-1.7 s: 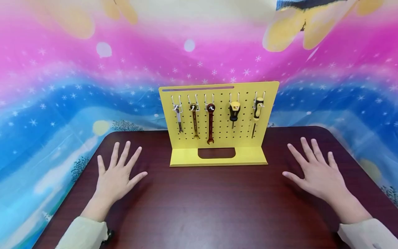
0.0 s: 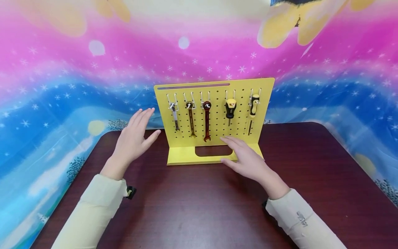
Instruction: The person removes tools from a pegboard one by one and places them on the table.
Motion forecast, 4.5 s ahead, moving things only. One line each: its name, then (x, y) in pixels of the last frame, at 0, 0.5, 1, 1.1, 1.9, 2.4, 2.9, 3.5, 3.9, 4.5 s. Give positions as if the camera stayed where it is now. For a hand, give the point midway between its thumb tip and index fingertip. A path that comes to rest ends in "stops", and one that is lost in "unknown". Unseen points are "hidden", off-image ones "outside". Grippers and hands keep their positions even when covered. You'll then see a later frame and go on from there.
small silver wrench: (175, 118) (175, 118) (175, 118) (175, 118) (176, 119) (174, 121) (174, 123) (174, 125) (174, 126) (172, 128)
left hand: (158, 121) (166, 111) (172, 106) (172, 105) (176, 106) (177, 107) (177, 107) (176, 108) (174, 109) (173, 110)
right hand: (222, 149) (206, 143) (191, 137) (188, 137) (181, 134) (177, 137) (178, 141) (178, 143) (177, 145) (176, 148)

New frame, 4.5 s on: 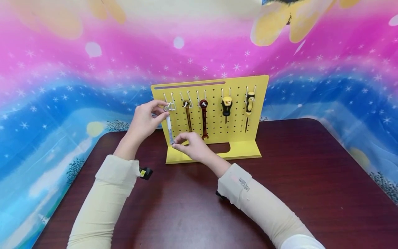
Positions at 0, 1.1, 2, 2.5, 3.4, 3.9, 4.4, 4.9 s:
small silver wrench: (169, 127) (172, 143) (172, 161) (173, 170) (173, 180) (173, 181) (173, 184) (174, 185)
left hand: (170, 109) (173, 127) (174, 146) (175, 156) (176, 169) (177, 169) (177, 170) (174, 169)
right hand: (174, 146) (178, 165) (176, 183) (177, 191) (177, 199) (177, 199) (178, 200) (182, 191)

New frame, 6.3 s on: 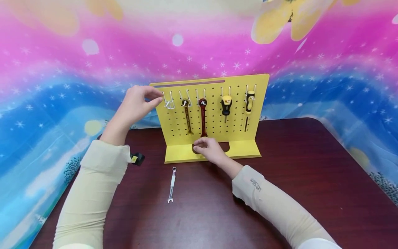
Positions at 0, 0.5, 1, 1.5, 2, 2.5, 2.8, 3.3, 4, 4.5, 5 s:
gold wrench: (187, 118) (187, 118) (187, 118) (187, 119) (187, 122) (186, 124) (186, 124) (186, 126) (186, 128) (185, 129) (184, 132)
left hand: (164, 98) (180, 97) (184, 99) (186, 100) (186, 101) (186, 102) (186, 101) (186, 103) (185, 104) (185, 105) (184, 108)
right hand: (196, 147) (196, 141) (194, 138) (191, 138) (190, 143) (190, 145) (191, 146) (190, 149) (190, 152) (188, 154) (189, 158)

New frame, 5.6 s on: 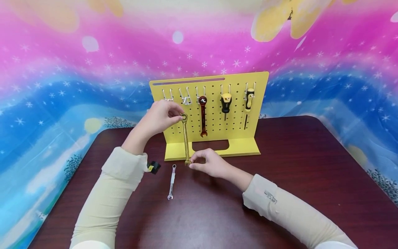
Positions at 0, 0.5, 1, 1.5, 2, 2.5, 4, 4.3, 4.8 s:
gold wrench: (186, 140) (187, 149) (188, 157) (189, 165) (189, 172) (190, 177) (190, 189) stops
left hand: (185, 117) (186, 126) (188, 133) (188, 142) (188, 149) (190, 154) (191, 167) (192, 163) (189, 144)
right hand: (191, 167) (192, 176) (195, 185) (196, 194) (197, 200) (199, 206) (199, 205) (200, 196) (207, 171)

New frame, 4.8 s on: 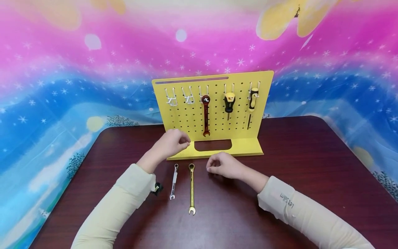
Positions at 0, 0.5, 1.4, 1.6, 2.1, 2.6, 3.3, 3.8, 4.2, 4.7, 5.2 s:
red wrench: (206, 116) (206, 116) (206, 116) (206, 116) (206, 117) (206, 119) (206, 122) (207, 124) (207, 125) stops
left hand: (192, 144) (190, 119) (201, 94) (203, 93) (206, 95) (208, 98) (208, 98) stops
right hand: (210, 171) (217, 148) (213, 135) (212, 134) (210, 134) (209, 138) (209, 143) (210, 147) (210, 150) (210, 151) (212, 153)

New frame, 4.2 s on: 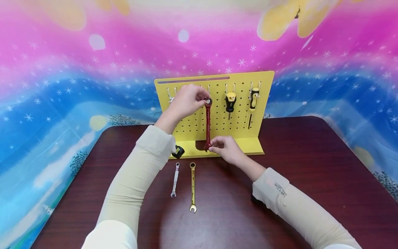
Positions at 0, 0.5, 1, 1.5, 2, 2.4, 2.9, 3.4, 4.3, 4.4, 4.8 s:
red wrench: (208, 124) (209, 125) (210, 126) (210, 128) (211, 135) (211, 141) (210, 148) (209, 157) (210, 172) (210, 173) (210, 178)
left hand: (210, 99) (211, 100) (211, 100) (211, 101) (210, 109) (210, 115) (210, 122) (208, 130) (209, 147) (209, 148) (209, 151)
right hand: (211, 149) (211, 150) (213, 151) (213, 154) (215, 162) (216, 168) (216, 176) (217, 184) (218, 200) (218, 201) (218, 205)

